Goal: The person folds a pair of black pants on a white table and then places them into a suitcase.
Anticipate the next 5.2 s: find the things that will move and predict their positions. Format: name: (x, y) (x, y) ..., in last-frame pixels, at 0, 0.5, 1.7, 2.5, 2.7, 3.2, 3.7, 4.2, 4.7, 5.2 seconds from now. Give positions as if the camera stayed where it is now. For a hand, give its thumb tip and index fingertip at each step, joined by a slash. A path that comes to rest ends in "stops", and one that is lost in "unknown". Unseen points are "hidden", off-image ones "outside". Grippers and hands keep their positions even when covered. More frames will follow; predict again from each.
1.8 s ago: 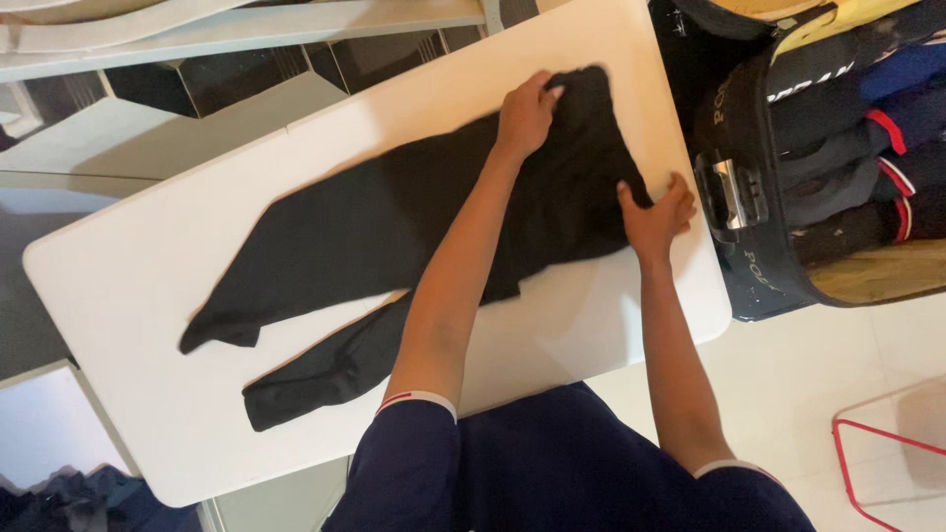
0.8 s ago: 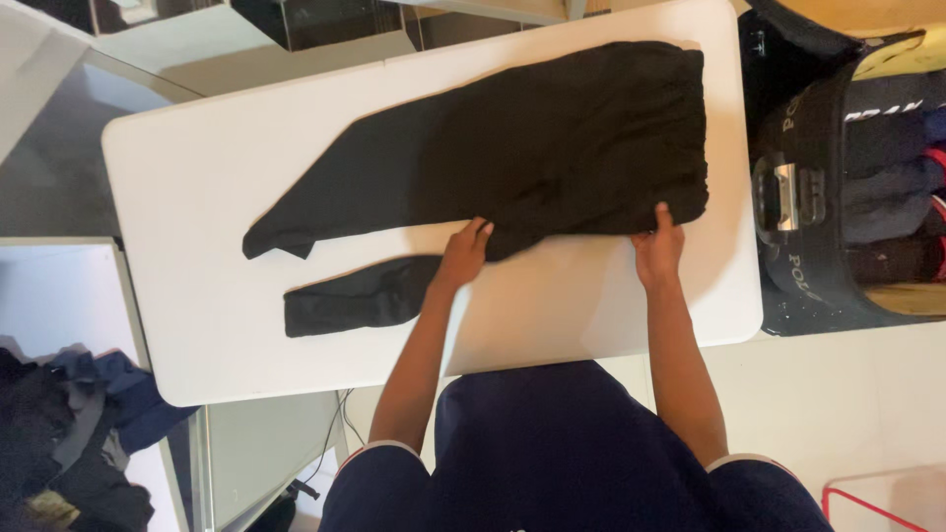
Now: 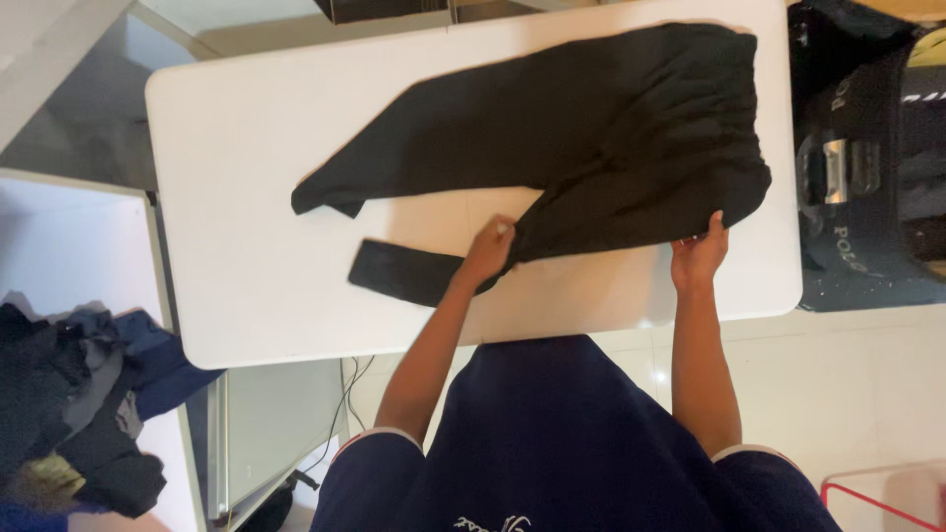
black pants: (554, 155) (561, 167) (540, 183) (541, 175) (539, 176) (540, 174) (525, 164) (524, 172) (541, 167) (541, 167)
left hand: (515, 226)/(513, 222) (480, 302)/(469, 275) (357, 264)/(337, 272) (369, 264)/(352, 251) (328, 307)/(325, 298) (319, 195)/(328, 215) (300, 174)/(306, 171) (313, 198)/(289, 204) (370, 164)/(352, 140) (498, 149)/(471, 114)
right hand: (720, 214)/(712, 202) (561, 247)/(556, 258) (498, 325)/(505, 320) (454, 329)/(415, 318) (453, 331)/(413, 315) (406, 214)/(401, 188) (401, 190)/(400, 179) (441, 179)/(444, 162) (587, 182)/(609, 155) (659, 219)/(706, 209)

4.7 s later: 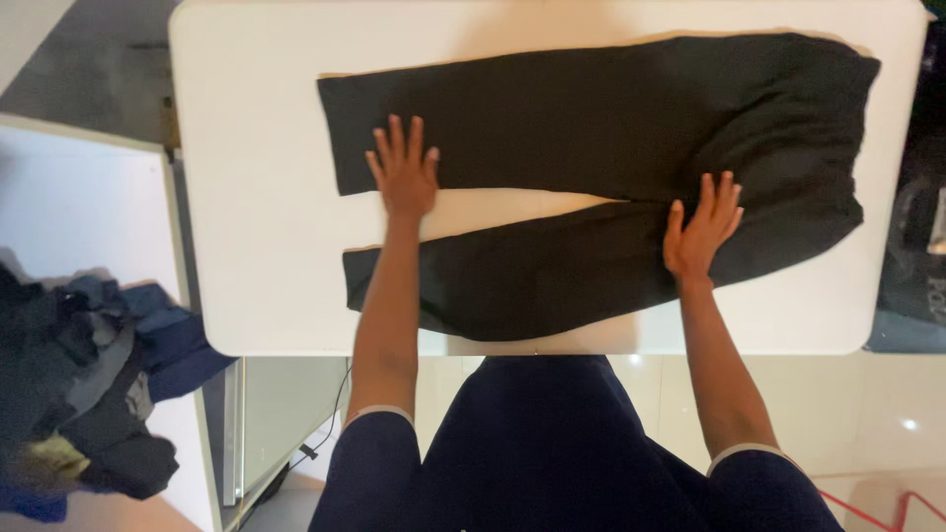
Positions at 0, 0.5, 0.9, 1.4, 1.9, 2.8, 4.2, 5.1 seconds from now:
black pants: (621, 180) (621, 180) (621, 180) (621, 180) (621, 180) (636, 213) (660, 183) (656, 183)
left hand: (434, 152)/(416, 120) (583, 153)/(559, 110) (764, 151)/(782, 111) (811, 134)/(832, 95) (675, 104)/(669, 68) (695, 165)/(699, 123) (427, 286)/(371, 295) (452, 302)/(433, 287)
right hand: (677, 203)/(708, 177) (741, 249)/(792, 245) (786, 221)/(834, 205) (781, 220)/(829, 200) (697, 239)/(725, 203) (789, 171)/(817, 133) (616, 270)/(626, 241) (627, 263)/(661, 244)

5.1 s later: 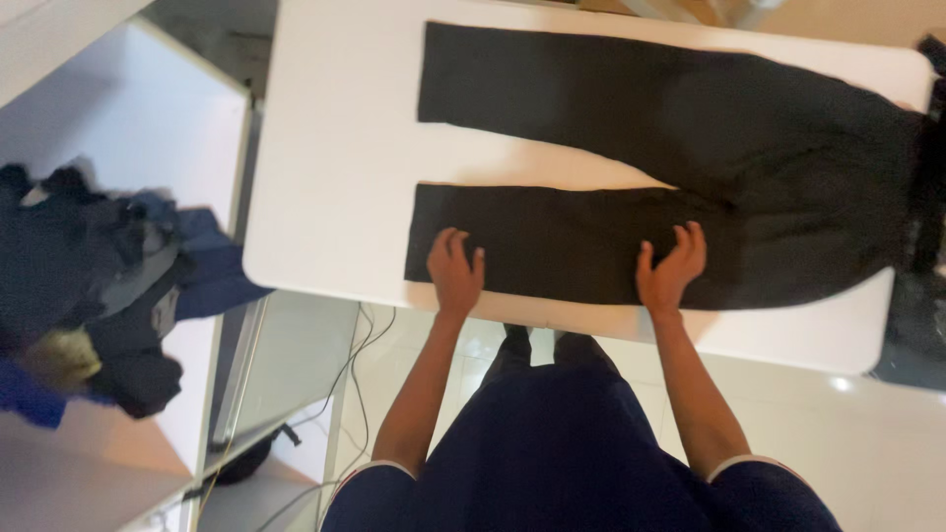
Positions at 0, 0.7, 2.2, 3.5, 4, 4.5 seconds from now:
black pants: (680, 174) (680, 174) (690, 197) (657, 144) (649, 123) (648, 117)
left hand: (478, 252)/(463, 234) (476, 264)/(445, 233) (393, 235)/(387, 214) (391, 52)/(385, 63) (420, 8)/(413, 20) (430, 30)/(406, 30)
right hand: (646, 244)/(680, 226) (699, 295)/(744, 285) (852, 292)/(891, 292) (922, 179)/(924, 173) unknown

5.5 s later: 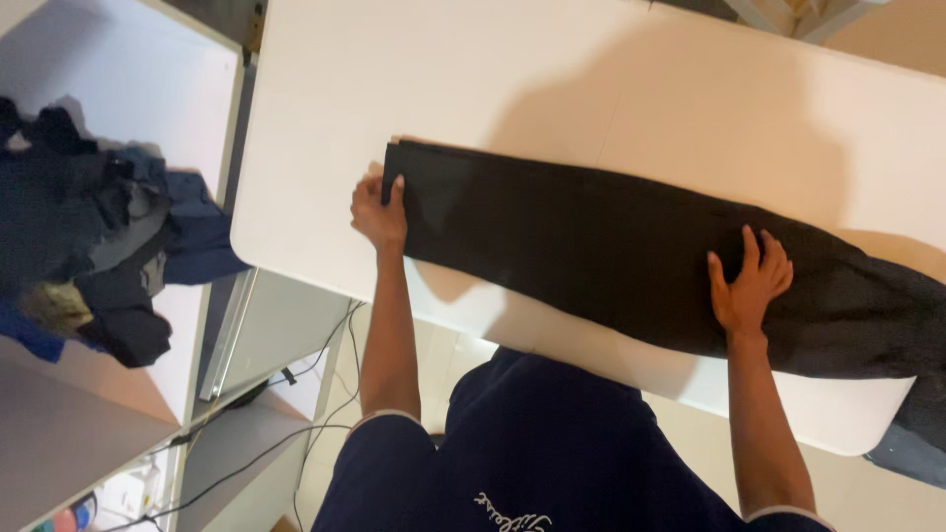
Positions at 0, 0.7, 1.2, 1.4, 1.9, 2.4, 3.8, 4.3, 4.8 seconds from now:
black pants: (658, 259) (626, 275) (604, 248) (605, 248) (620, 248) (629, 262) (664, 250) (663, 258) (648, 243)
left hand: (403, 179)/(380, 181) (396, 170)/(372, 164) (401, 165)/(392, 165) (400, 160)/(393, 163) (480, 216)/(457, 183) (547, 183)/(544, 166) (614, 173)/(606, 164) (732, 219)/(726, 198) (790, 233)/(786, 215)
right hand: (708, 257)/(741, 231) (612, 214)/(627, 192) (475, 173)/(481, 159) (482, 158)/(487, 152) (526, 214)/(535, 177) (610, 201)/(624, 189) (758, 222)/(779, 225) (805, 237)/(823, 236) (832, 242)/(855, 248)

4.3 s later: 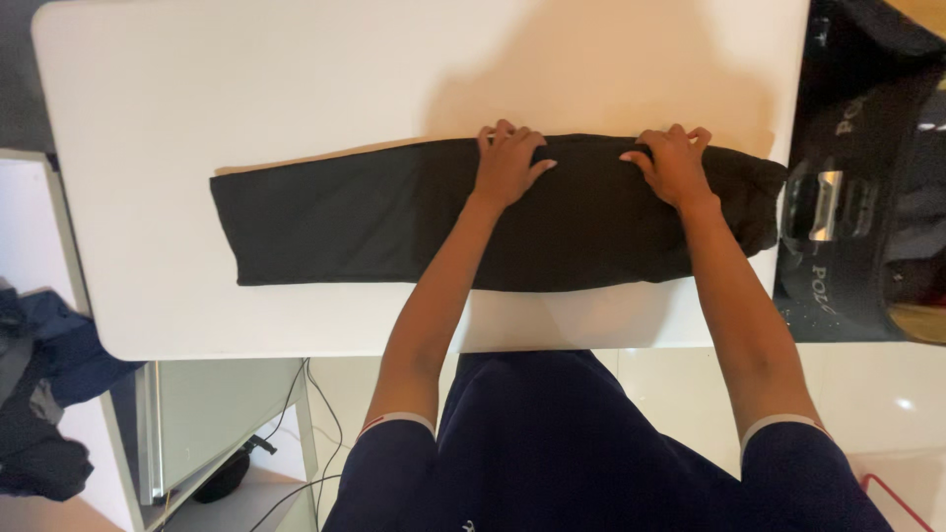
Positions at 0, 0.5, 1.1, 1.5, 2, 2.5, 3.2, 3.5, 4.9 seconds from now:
left hand: (547, 164)/(536, 146) (607, 159)/(599, 143) (628, 169)/(624, 139) (607, 236)/(614, 198) (532, 227)/(519, 182) (500, 203)/(475, 176) (328, 202)/(296, 178) (280, 190)/(240, 171) (398, 197)/(364, 161)
right hand: (625, 157)/(643, 150) (651, 153)/(677, 152) (739, 161)/(775, 141) (714, 226)/(736, 184) (633, 235)/(655, 193) (557, 222)/(567, 180) (451, 278)/(445, 226) (451, 259)/(452, 215) (642, 236)/(688, 223)

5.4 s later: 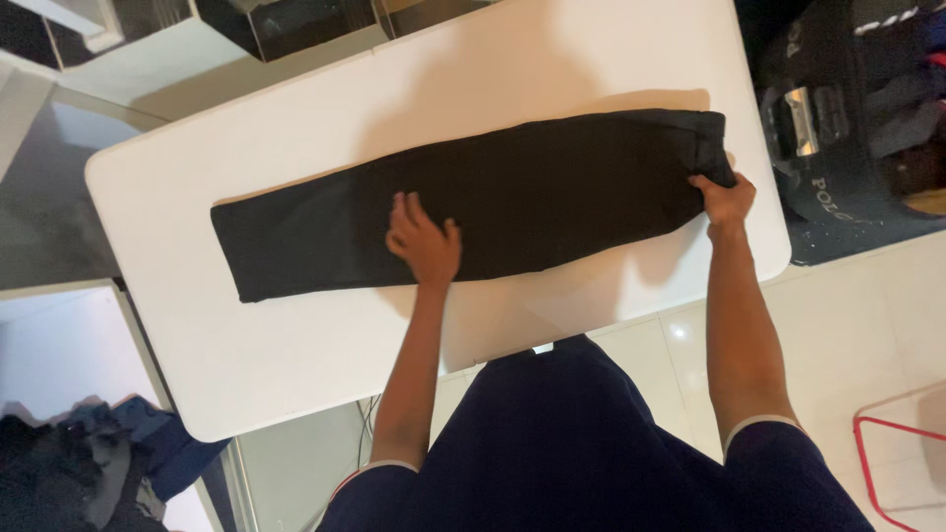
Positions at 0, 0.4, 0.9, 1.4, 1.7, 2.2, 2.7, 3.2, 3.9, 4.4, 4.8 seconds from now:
black pants: (488, 204) (483, 203) (474, 209) (451, 201) (442, 202) (455, 207) (452, 212) (452, 212) (454, 214) (512, 198) (501, 212)
left hand: (451, 221)/(414, 194) (659, 163)/(695, 136) (699, 151)/(696, 157) (666, 155)/(682, 160) (613, 178)/(669, 157) (539, 223)/(521, 189) (563, 252)/(544, 221) (568, 250)/(550, 217) (619, 267)/(596, 237) (701, 284)/(664, 268) (701, 239)/(645, 246)
right hand: (692, 179)/(711, 174) (685, 185)/(712, 175) (699, 193)/(715, 179) (664, 213)/(681, 184) (636, 215)/(659, 186) (640, 178)/(663, 166) (649, 191)/(650, 177) (674, 182)/(661, 166) (672, 178)/(649, 173) (683, 202)/(653, 193) (702, 194)/(664, 197)

